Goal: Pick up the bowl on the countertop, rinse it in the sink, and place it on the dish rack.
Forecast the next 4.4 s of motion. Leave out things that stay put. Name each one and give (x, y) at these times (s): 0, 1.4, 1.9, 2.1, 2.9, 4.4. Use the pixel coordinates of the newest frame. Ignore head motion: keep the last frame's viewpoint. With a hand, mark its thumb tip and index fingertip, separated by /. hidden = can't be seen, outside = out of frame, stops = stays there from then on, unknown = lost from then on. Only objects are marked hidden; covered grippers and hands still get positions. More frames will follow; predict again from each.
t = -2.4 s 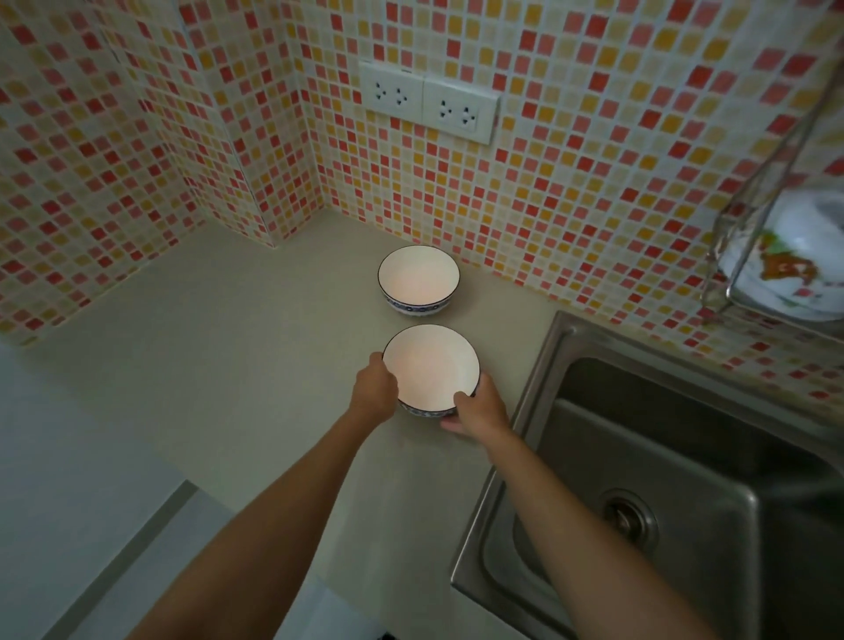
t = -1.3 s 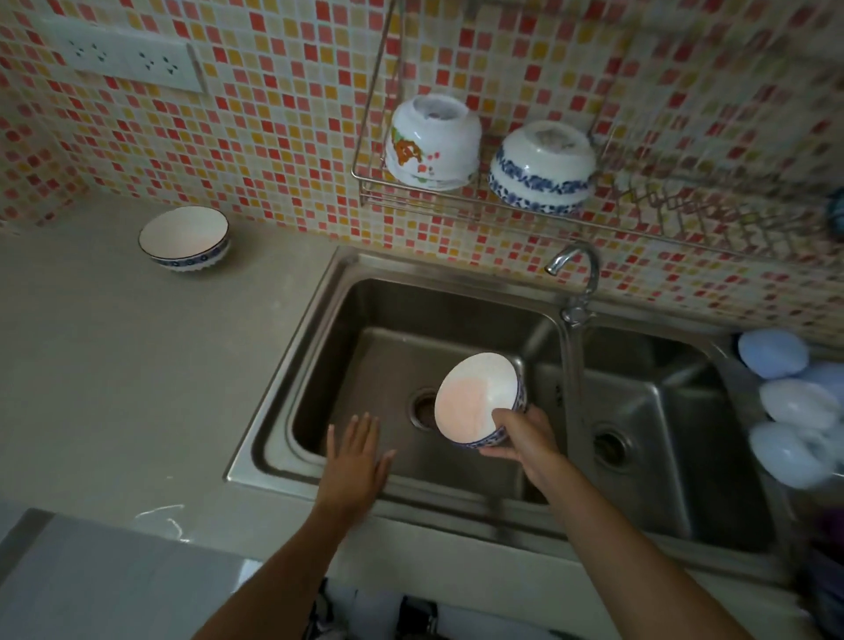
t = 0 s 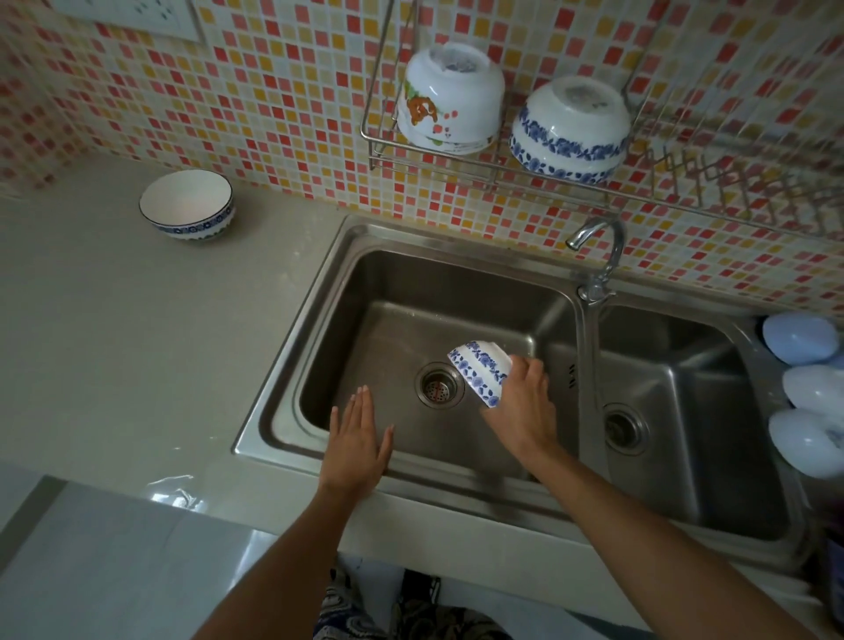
white bowl with blue floral bands: (483, 371) (586, 41) (570, 33) (541, 29) (449, 104) (455, 105)
left hand: (392, 424)/(365, 387) (391, 174)/(404, 119) (394, 169)/(405, 116) (393, 171)/(404, 117) (393, 174)/(404, 119) (434, 94)/(420, 28)
right hand: (485, 409)/(512, 364) (589, 41)/(609, 39) (530, 38)/(603, 6) (493, 60)/outside (469, 135)/(466, 30) (454, 103)/(497, 53)

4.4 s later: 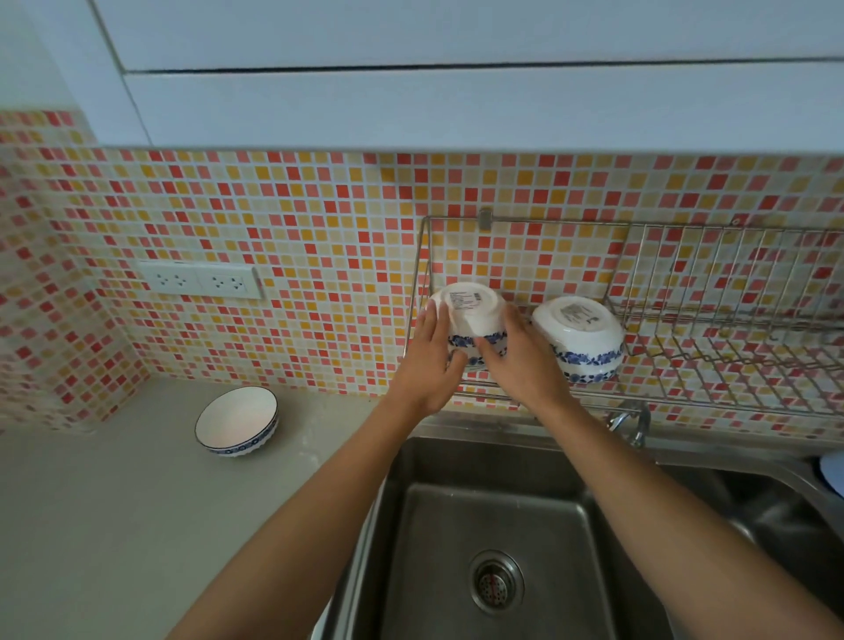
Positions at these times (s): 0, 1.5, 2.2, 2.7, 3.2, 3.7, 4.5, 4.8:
white bowl with blue patterned rim band: (237, 421) (229, 420) (243, 447) (329, 505) (486, 554) (566, 599) (549, 597) (538, 599)
left hand: (461, 342)/(443, 297) (200, 429)/(183, 427) (204, 445)/(209, 446) (278, 494)/(289, 492) (430, 538)/(441, 528) outside/(436, 635) outside/(426, 627) outside/(426, 626)
right hand: (475, 338)/(502, 297) (247, 421)/(275, 422) (274, 465)/(274, 454) (355, 513)/(367, 488) (515, 575)/(520, 539) (586, 628)/(584, 608) outside/(576, 585) outside/(559, 575)

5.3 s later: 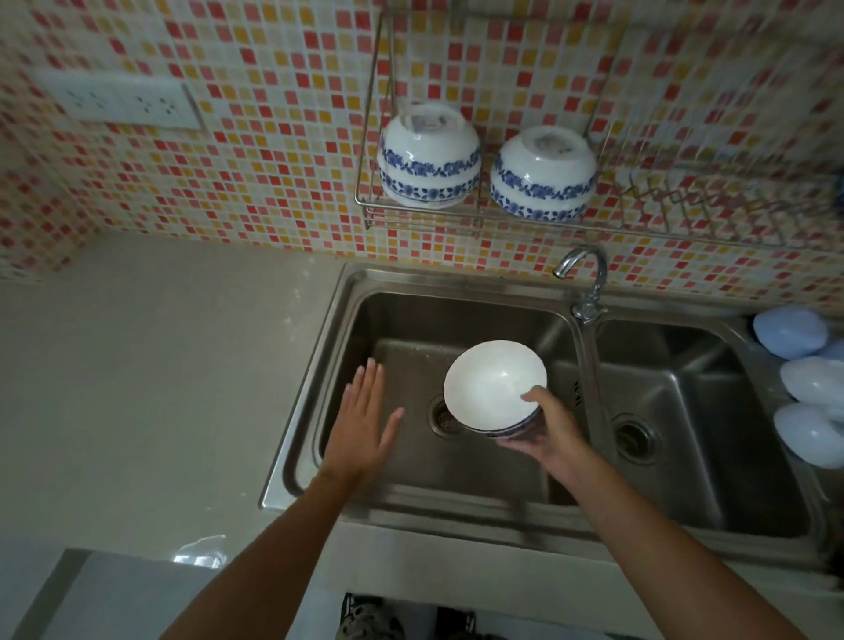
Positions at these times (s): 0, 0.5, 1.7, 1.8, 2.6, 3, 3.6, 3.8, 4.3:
white bowl with blue patterned rim band: (496, 388) (572, 281) (587, 102) (566, 119) (539, 158) stops
left hand: (400, 408)/(378, 366) (479, 236)/(463, 180) (476, 243)/(463, 181) (477, 244)/(463, 182) (472, 247)/(463, 186) (453, 187)/(430, 136) (450, 185)/(429, 122) (448, 186)/(428, 123) (435, 179)/(419, 129)
right hand: (520, 398)/(519, 396) (621, 305)/(593, 287) (572, 152)/(630, 68) (558, 172)/(603, 77) (539, 214)/(550, 135) (527, 176)/(576, 125) (532, 174)/(579, 140) (530, 175)/(578, 141) (542, 172)/(572, 139)

